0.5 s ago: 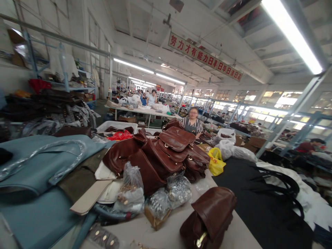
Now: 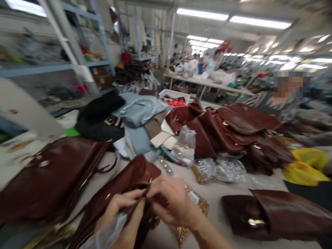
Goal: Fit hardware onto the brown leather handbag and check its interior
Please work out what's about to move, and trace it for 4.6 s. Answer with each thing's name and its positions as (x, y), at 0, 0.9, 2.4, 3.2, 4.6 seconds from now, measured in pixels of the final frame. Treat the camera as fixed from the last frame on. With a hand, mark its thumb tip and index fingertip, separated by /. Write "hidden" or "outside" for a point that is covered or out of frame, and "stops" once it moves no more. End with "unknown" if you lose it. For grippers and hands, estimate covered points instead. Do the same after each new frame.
brown leather handbag with plastic-wrapped handle: (122, 197) (112, 198) (104, 206) (103, 204) (98, 199)
left hand: (140, 204)/(136, 203) (132, 201)/(124, 210) (132, 211)/(124, 223) (130, 211)/(123, 223) (66, 203)/(48, 214)
right hand: (150, 204)/(143, 203) (142, 197)/(140, 196) (143, 206)/(142, 204) (146, 204)/(140, 203) (156, 211)/(156, 211)

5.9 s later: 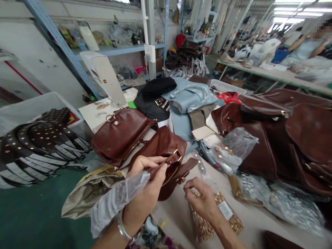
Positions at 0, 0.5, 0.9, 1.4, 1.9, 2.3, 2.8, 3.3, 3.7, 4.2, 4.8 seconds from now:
brown leather handbag with plastic-wrapped handle: (160, 158) (153, 165) (153, 165) (154, 164) (154, 164) (154, 163) (155, 165) (156, 160) (157, 163) (158, 164) (153, 175)
left hand: (163, 165)/(156, 169) (178, 174)/(174, 180) (176, 176)/(174, 180) (177, 175)/(175, 180) (180, 182)/(178, 185) (175, 178)/(170, 182) (181, 180)/(181, 178) (177, 179)/(177, 177) (179, 179)/(184, 173) (182, 183)/(187, 179) (189, 198)/(189, 189)
right hand: (189, 188)/(186, 190) (189, 179)/(188, 184) (190, 179)/(188, 183) (190, 176)/(190, 180) (190, 179)/(191, 178) (186, 177)/(186, 163) (189, 180)/(182, 169) (180, 183)/(176, 173) (187, 182)/(189, 175) (191, 184)/(187, 179) (189, 179)/(189, 155)

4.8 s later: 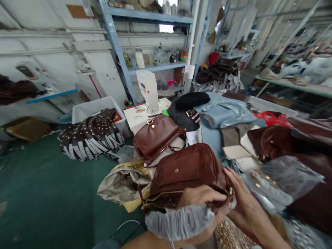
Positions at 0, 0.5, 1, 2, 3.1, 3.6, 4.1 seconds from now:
brown leather handbag with plastic-wrapped handle: (187, 178) (189, 175) (186, 165) (166, 188) (171, 194) (165, 187) (163, 177)
left hand: (230, 211)/(229, 203) (146, 179)/(147, 173) (148, 173)/(147, 166) (122, 148)/(141, 157) (176, 146)/(184, 147) (165, 160)/(166, 150) (158, 153)/(160, 150)
right hand: (222, 196)/(225, 170) (208, 166)/(214, 158) (207, 155)/(210, 149) (198, 175)/(204, 166) unknown

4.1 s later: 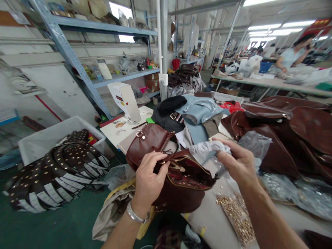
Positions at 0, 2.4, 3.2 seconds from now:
brown leather handbag with plastic-wrapped handle: (179, 181) (171, 176) (178, 181)
left hand: (166, 162)/(166, 158) (154, 154)/(153, 148) (156, 155)/(159, 152)
right hand: (216, 150)/(212, 142) (208, 151)/(204, 156) (195, 151)/(193, 162)

